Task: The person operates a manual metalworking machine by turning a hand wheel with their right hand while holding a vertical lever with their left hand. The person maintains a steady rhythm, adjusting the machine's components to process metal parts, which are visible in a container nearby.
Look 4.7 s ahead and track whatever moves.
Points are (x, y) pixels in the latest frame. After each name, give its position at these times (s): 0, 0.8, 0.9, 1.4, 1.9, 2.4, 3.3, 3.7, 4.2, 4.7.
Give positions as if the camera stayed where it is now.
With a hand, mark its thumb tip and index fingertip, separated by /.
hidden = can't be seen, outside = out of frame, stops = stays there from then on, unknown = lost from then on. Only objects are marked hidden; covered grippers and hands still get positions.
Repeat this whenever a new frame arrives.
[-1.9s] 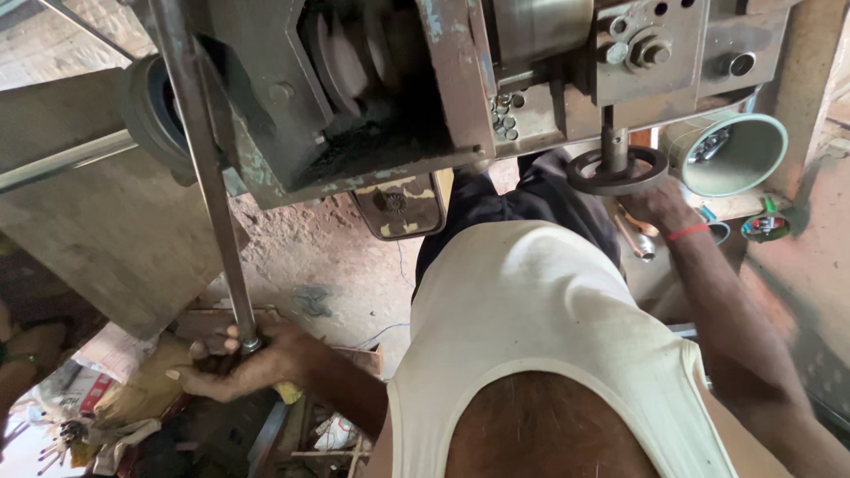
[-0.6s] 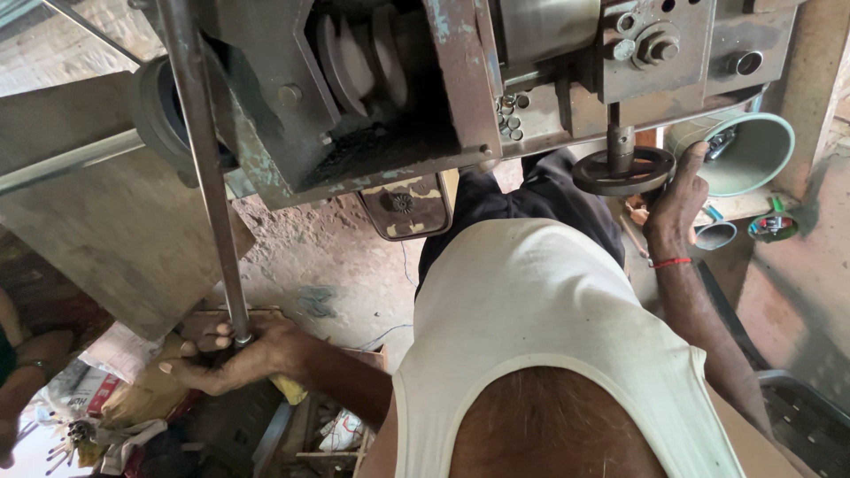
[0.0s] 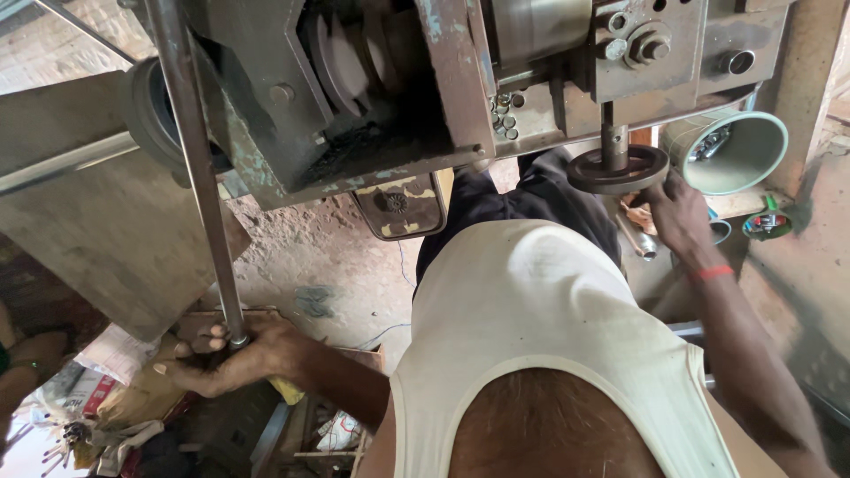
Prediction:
left hand: (170, 366)/(184, 349) (167, 367)/(175, 345) (165, 367)/(173, 343) (169, 367)/(175, 341) (168, 367)/(180, 342) (175, 372)/(167, 352) (166, 366)/(181, 346) stops
right hand: (641, 186)/(635, 182) (636, 181)/(625, 175) (601, 179)/(602, 164) (695, 150)/(640, 160) (697, 149)/(646, 169) (647, 179)/(648, 170) (626, 176)/(625, 160) (690, 158)/(643, 163) (698, 148)/(649, 179) (640, 177)/(630, 166)

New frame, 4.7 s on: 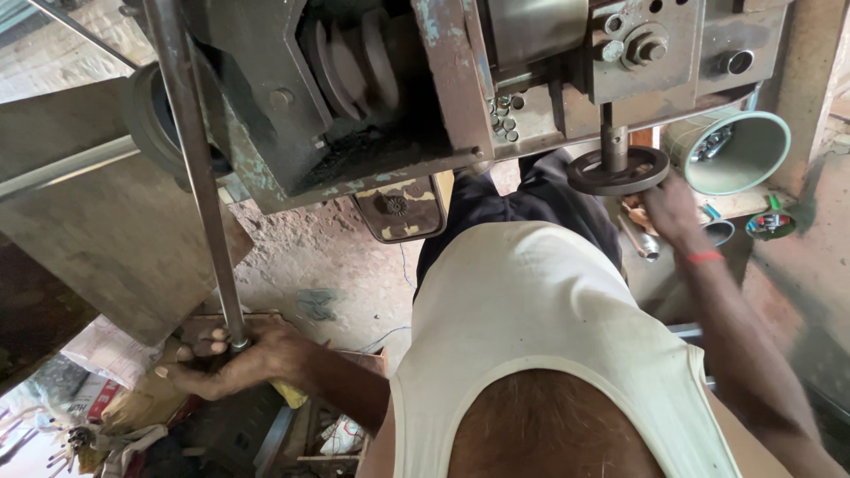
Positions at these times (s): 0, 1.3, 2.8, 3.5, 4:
left hand: (175, 373)/(187, 350) (170, 369)/(181, 341) (248, 306)/(198, 361) (162, 368)/(187, 346) (170, 367)/(186, 344)
right hand: (642, 180)/(632, 170) (690, 161)/(643, 166) (619, 192)/(600, 181) (593, 203)/(589, 205) (708, 154)/(653, 170)

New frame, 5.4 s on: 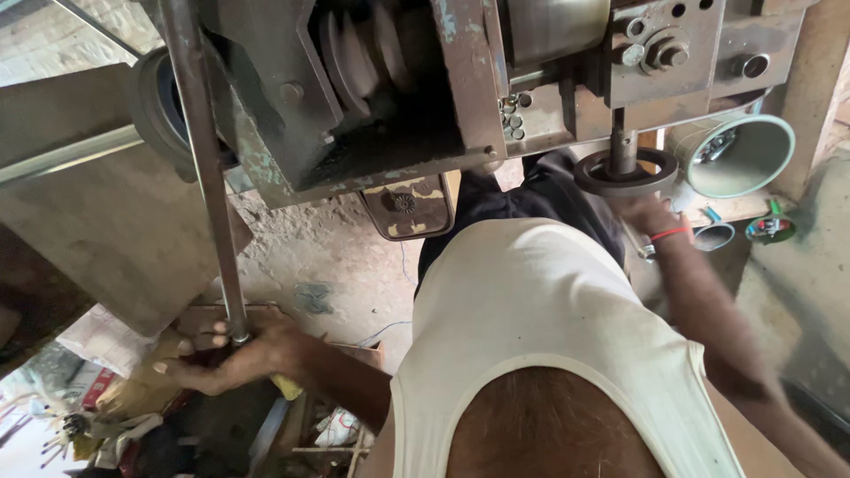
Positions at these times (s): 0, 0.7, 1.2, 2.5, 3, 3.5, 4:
left hand: (162, 364)/(196, 348) (169, 361)/(192, 344) (170, 360)/(190, 340) (189, 377)/(179, 355) (168, 368)/(173, 341) (176, 373)/(173, 339) (174, 371)/(180, 344)
right hand: (599, 187)/(592, 169) (691, 164)/(646, 164) (712, 160)/(658, 171) (636, 192)/(618, 174) (605, 184)/(606, 175) (716, 157)/(664, 171) (709, 150)/(654, 175)

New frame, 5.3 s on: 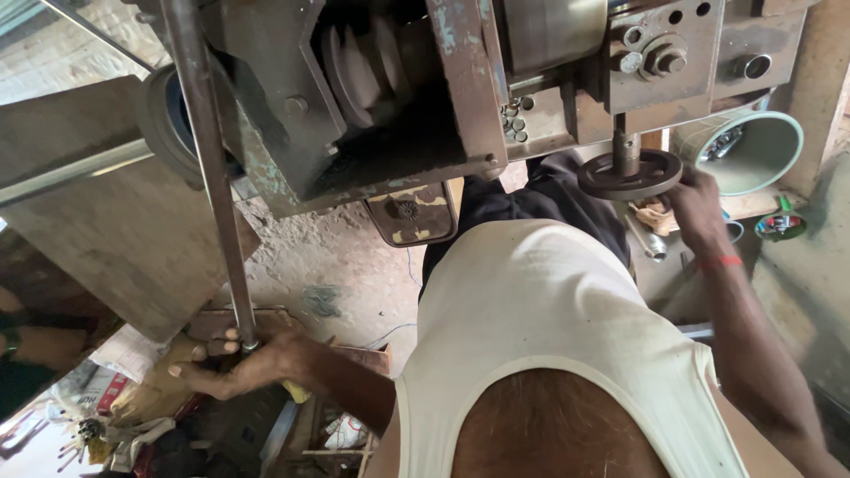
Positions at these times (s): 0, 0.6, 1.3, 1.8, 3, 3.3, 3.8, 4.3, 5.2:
right hand: (655, 184)/(643, 180) (709, 150)/(650, 160) (585, 182)/(586, 171) (617, 187)/(604, 172) (713, 153)/(665, 168) (703, 154)/(662, 166) (660, 188)/(651, 184) (609, 189)/(601, 181) (711, 153)/(657, 160)

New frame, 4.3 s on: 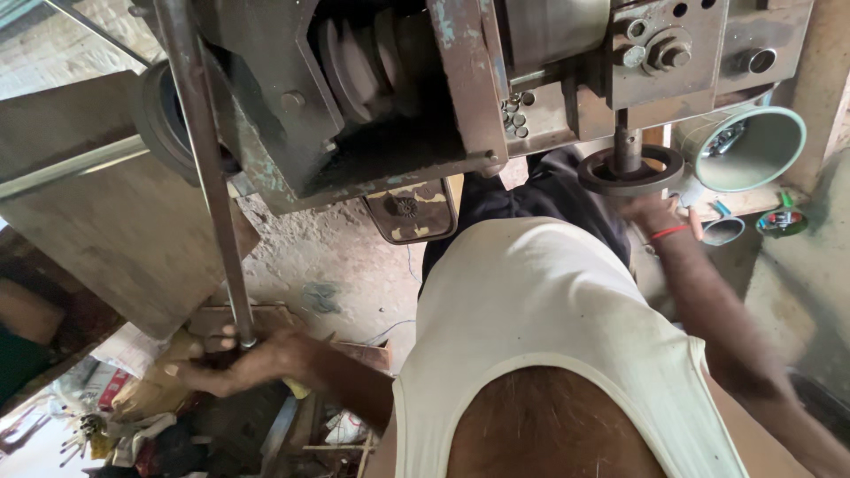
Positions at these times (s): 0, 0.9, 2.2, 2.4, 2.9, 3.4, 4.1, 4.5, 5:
right hand: (612, 191)/(604, 182) (716, 155)/(661, 162) (628, 187)/(623, 173) (595, 225)/(580, 217) (642, 181)/(621, 201) (713, 154)/(660, 167) (658, 177)/(650, 176) (612, 192)/(608, 174) (627, 185)/(633, 174)

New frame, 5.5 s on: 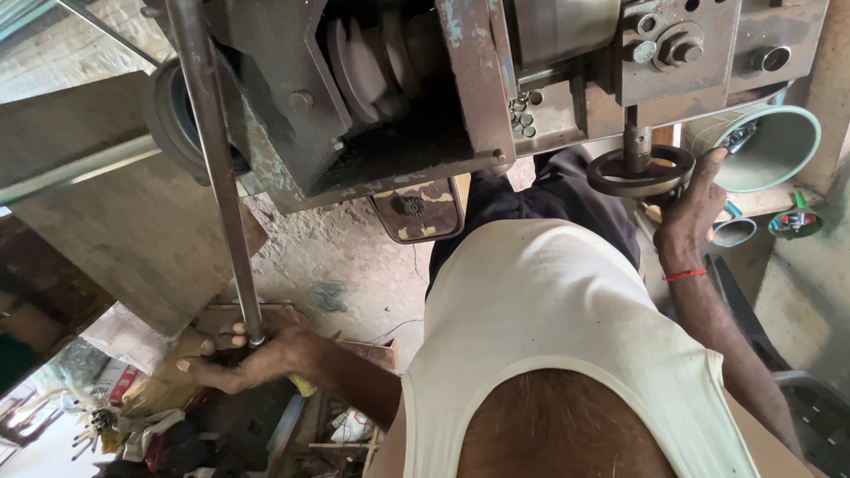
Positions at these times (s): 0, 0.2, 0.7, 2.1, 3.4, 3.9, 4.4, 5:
left hand: (190, 368)/(194, 346) (187, 365)/(200, 344) (193, 365)/(204, 341) (181, 364)/(208, 348) (184, 366)/(206, 347) (191, 371)/(215, 352) (188, 367)/(204, 347) (188, 371)/(210, 346)
right hand: (725, 156)/(668, 163) (729, 148)/(675, 175) (668, 173)/(643, 201) (596, 200)/(597, 197) (671, 171)/(663, 178) (632, 177)/(620, 167) (611, 182)/(615, 166) (737, 145)/(678, 163)

